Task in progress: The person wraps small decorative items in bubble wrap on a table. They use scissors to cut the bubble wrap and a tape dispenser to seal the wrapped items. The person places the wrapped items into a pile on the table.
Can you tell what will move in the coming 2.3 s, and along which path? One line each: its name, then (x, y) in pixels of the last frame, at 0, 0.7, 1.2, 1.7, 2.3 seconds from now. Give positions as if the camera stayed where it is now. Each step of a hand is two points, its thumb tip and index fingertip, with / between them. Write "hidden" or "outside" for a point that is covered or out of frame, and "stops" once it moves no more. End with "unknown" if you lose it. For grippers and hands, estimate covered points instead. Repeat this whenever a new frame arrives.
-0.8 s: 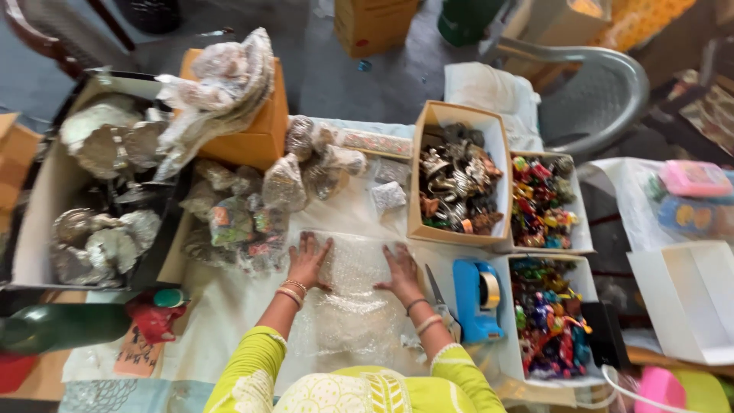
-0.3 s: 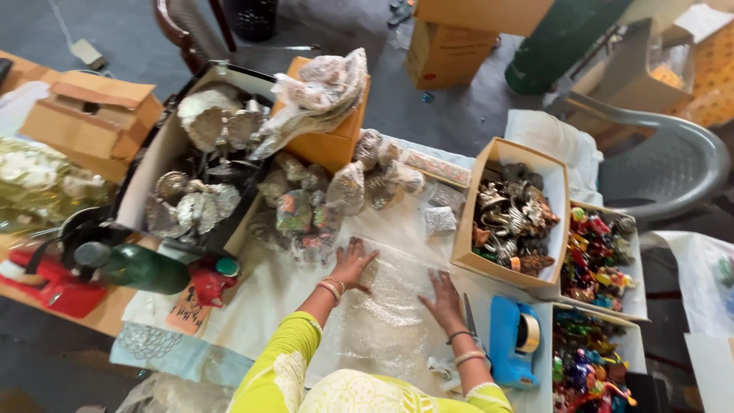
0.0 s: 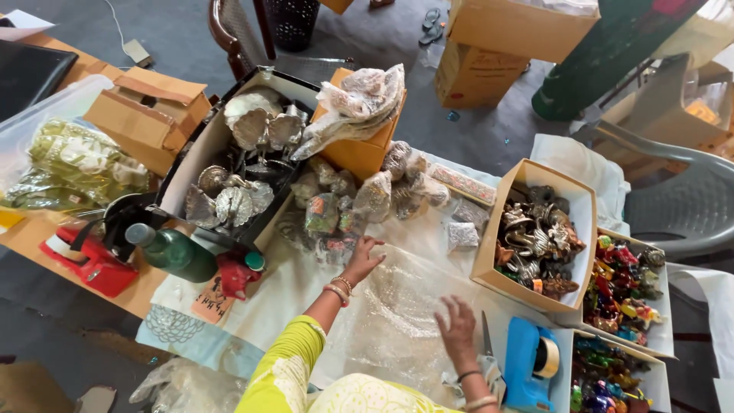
silver scalloped pedestal dish: (250, 128) (250, 128) (238, 118) (268, 137) (422, 285)
crumpled white rag: (491, 376) (491, 376) (491, 376) (491, 376) (523, 380)
left hand: (385, 258)/(384, 244) (270, 156)/(265, 145) (259, 133)/(247, 126) (262, 154)/(256, 145) (409, 289)/(413, 273)
right hand: (435, 314)/(443, 297) (427, 355)/(436, 337) (427, 352)/(434, 336) (434, 358)/(441, 341) (490, 375)/(497, 363)

